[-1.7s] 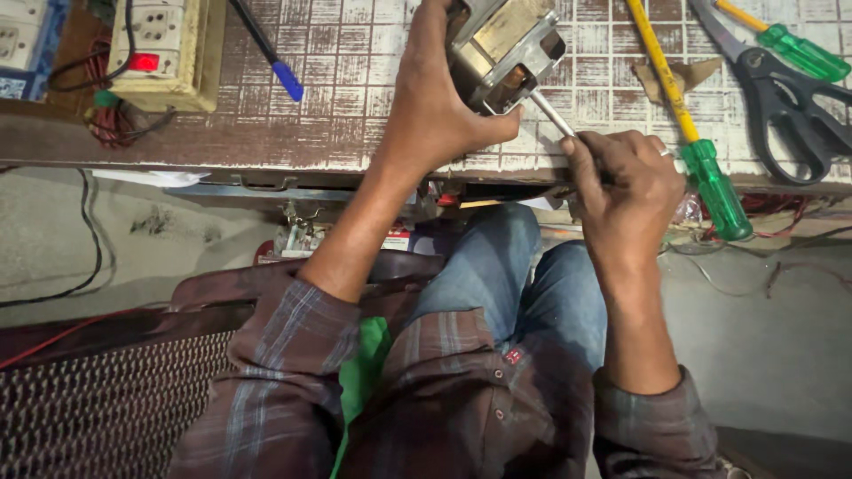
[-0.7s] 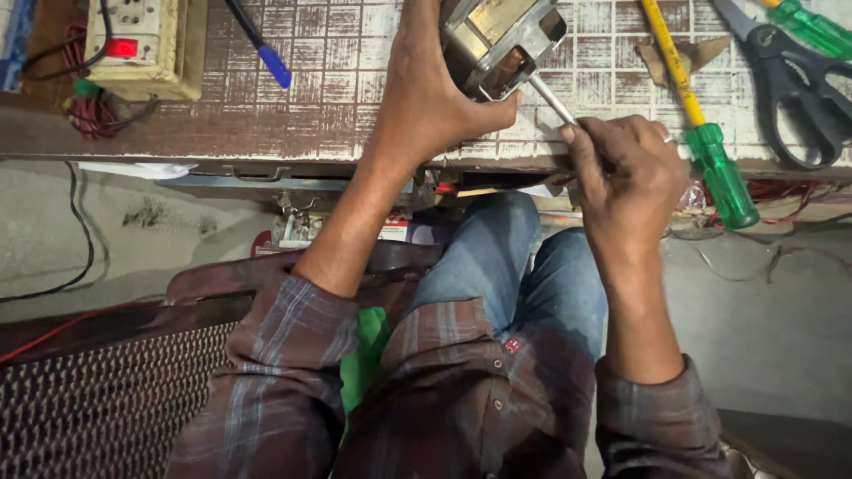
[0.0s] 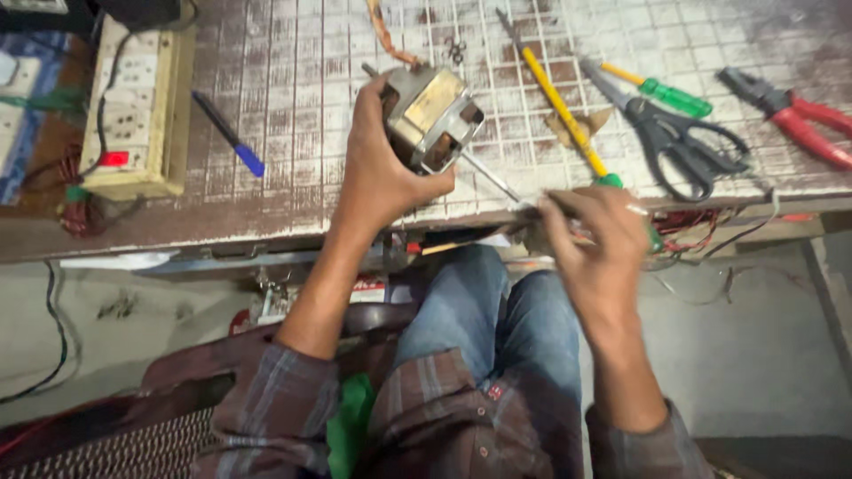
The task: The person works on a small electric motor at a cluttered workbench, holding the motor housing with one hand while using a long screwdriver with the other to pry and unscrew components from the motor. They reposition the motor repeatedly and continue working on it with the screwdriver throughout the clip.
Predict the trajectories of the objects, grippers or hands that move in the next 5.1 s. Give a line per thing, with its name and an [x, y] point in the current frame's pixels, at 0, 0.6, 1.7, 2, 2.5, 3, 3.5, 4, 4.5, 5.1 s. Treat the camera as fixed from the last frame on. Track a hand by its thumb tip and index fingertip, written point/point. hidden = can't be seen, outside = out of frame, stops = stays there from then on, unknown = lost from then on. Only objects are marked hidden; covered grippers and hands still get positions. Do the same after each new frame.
long yellow screwdriver with green handle: [564, 116] [656, 183] [546, 273] [548, 272] [534, 276] [548, 272] [546, 270] [546, 265] [545, 275] [561, 263]
left hand: [451, 166]/[397, 73] [467, 165]/[398, 68] stops
right hand: [539, 196]/[552, 189] [649, 331]/[670, 301] [609, 364]/[629, 345] [609, 368]/[630, 349] [599, 365]/[623, 351] [600, 364]/[622, 351] [598, 361]/[621, 348] [615, 343]/[608, 317] [601, 358]/[604, 333] [637, 353]/[646, 323]

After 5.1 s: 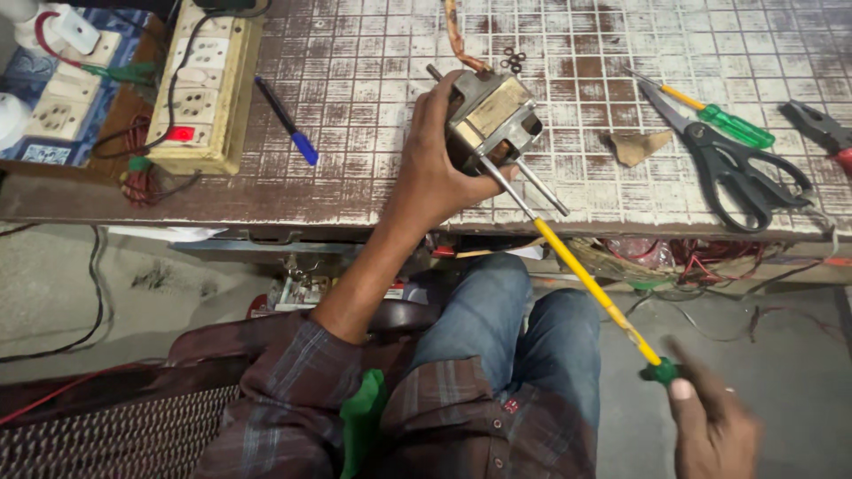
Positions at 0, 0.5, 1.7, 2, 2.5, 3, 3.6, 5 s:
long yellow screwdriver with green handle: [590, 283] [589, 284] [566, 301] [569, 301] [550, 308] [583, 300] [594, 291] [579, 299]
right hand: [664, 383]/[675, 354] [663, 373]/[694, 356] [610, 368]/[621, 340] [606, 381]/[621, 346] [621, 391]/[600, 401] [651, 404]/[670, 369] [656, 387]/[686, 366] [627, 396]/[648, 377]

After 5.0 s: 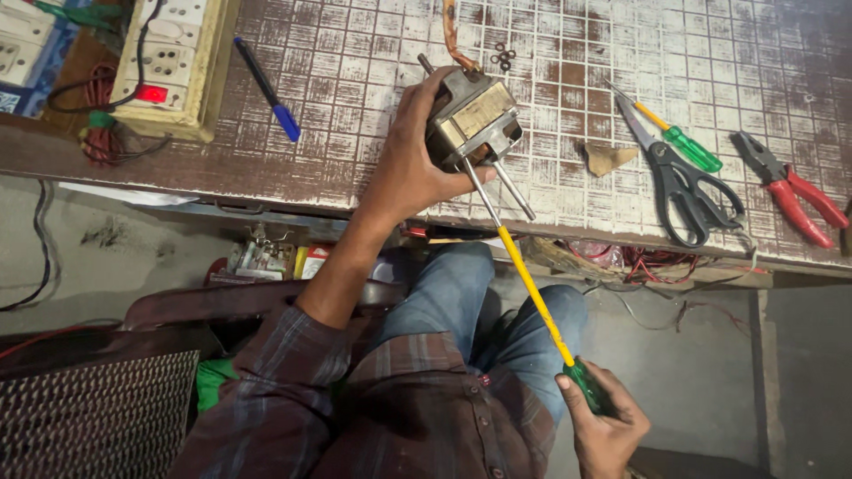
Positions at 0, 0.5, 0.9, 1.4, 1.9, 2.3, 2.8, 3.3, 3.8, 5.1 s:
long yellow screwdriver with green handle: [532, 290] [529, 298] [514, 298] [529, 286] [529, 288] [532, 292] [539, 288] [564, 282] [562, 279] [565, 258]
left hand: [492, 175]/[450, 65] [482, 173]/[450, 72] [480, 174]/[447, 71] [480, 174]/[445, 70] [480, 173]/[445, 70] [482, 175]/[446, 72] [490, 173]/[449, 69] [490, 172]/[449, 67] [489, 171]/[449, 65] [507, 156]/[508, 115]
right hand: [563, 378]/[582, 362] [570, 385]/[596, 373] [577, 384]/[557, 392] [566, 374]/[594, 350] [583, 369]/[592, 341] [593, 373]/[570, 366] [598, 372]/[588, 343] [607, 369]/[631, 352] [603, 361]/[623, 343] [603, 352]/[619, 343]

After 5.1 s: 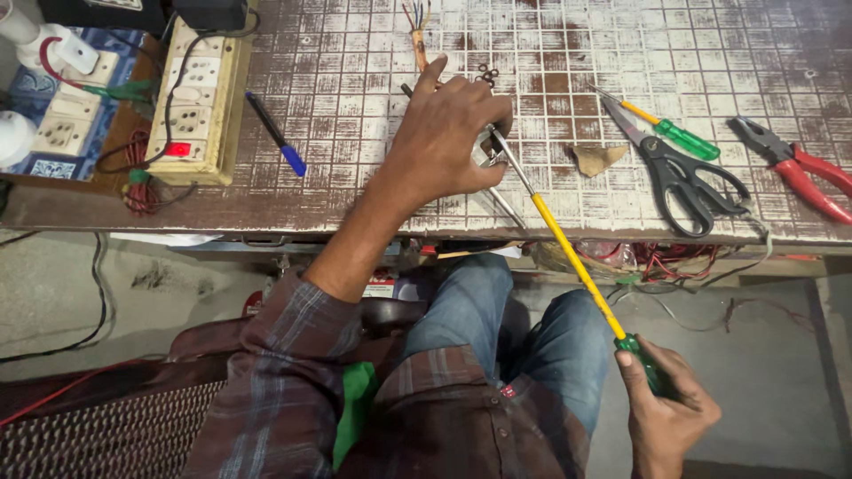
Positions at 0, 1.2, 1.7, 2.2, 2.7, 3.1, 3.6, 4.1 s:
long yellow screwdriver with green handle: [575, 261] [592, 267] [587, 263] [578, 256] [557, 254] [562, 253] [582, 253] [554, 258]
left hand: [499, 166]/[494, 128] [498, 165]/[493, 128] [501, 172]/[495, 122] [497, 141]/[487, 134] [482, 129]/[476, 130] [482, 127]/[477, 129] [478, 134]/[475, 132] [476, 135]/[479, 131]
right hand: [625, 354]/[641, 344] [652, 358]/[645, 348] [655, 355]/[656, 343] [636, 345]/[663, 321] [620, 337]/[624, 315] [624, 343]/[647, 313] [643, 344]/[663, 321] [626, 341]/[618, 357]

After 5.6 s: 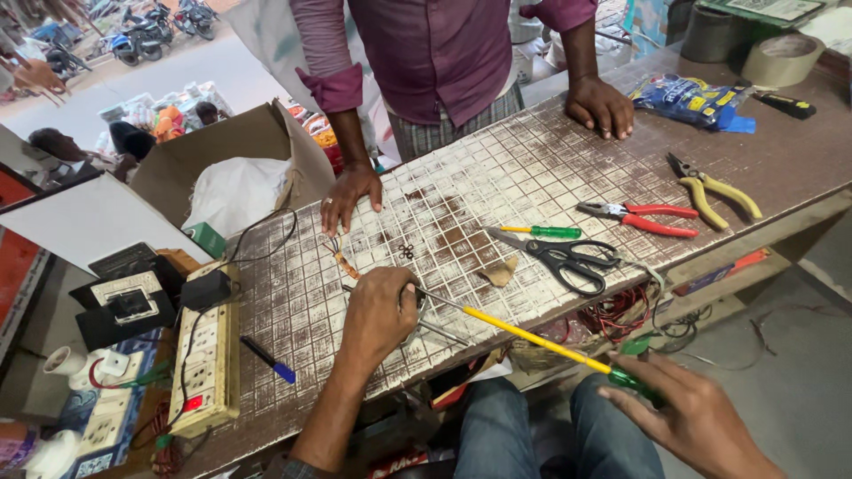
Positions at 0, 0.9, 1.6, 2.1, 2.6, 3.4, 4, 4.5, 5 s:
small metal electric motor: [395, 302] [391, 296] [391, 296] [391, 296] [391, 296] [391, 296] [394, 298] [361, 312] [365, 297]
long yellow screwdriver with green handle: [535, 338] [471, 234] [446, 219] hidden hidden [448, 236] [446, 241] [450, 233] [494, 264]
left hand: [406, 291]/[408, 290] [389, 442]/[384, 436] outside outside outside [413, 365]/[330, 316] [430, 331]/[364, 286] [397, 318]/[335, 297] [406, 299]/[342, 287]
right hand: [612, 393]/[617, 352] [539, 269]/[541, 255] [490, 240]/[492, 234] unknown

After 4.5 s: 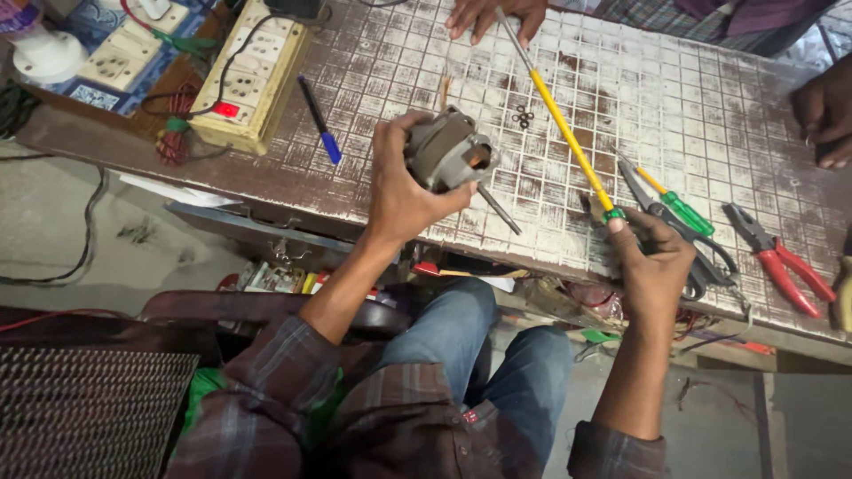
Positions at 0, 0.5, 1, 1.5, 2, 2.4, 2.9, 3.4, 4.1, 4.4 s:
small metal electric motor: [447, 152] [461, 139] [459, 141] [460, 140] [462, 141] [463, 142] stops
long yellow screwdriver with green handle: [570, 138] [582, 201] [555, 294] [549, 288] [555, 292] [556, 296] [559, 299] [568, 292] stops
left hand: [468, 184]/[428, 116] [488, 172]/[442, 110] [491, 182]/[439, 95] [490, 179]/[443, 92] [493, 179]/[450, 91] [490, 186]/[451, 99] [486, 182]/[457, 106] stops
right hand: [613, 222]/[621, 213] [619, 293]/[637, 280] [616, 381]/[636, 367] [607, 376]/[626, 363] [613, 386]/[636, 369] [629, 403]/[632, 379] [624, 400]/[635, 370] [646, 399]/[652, 382] [658, 392]/[667, 356] [642, 400]/[669, 362]

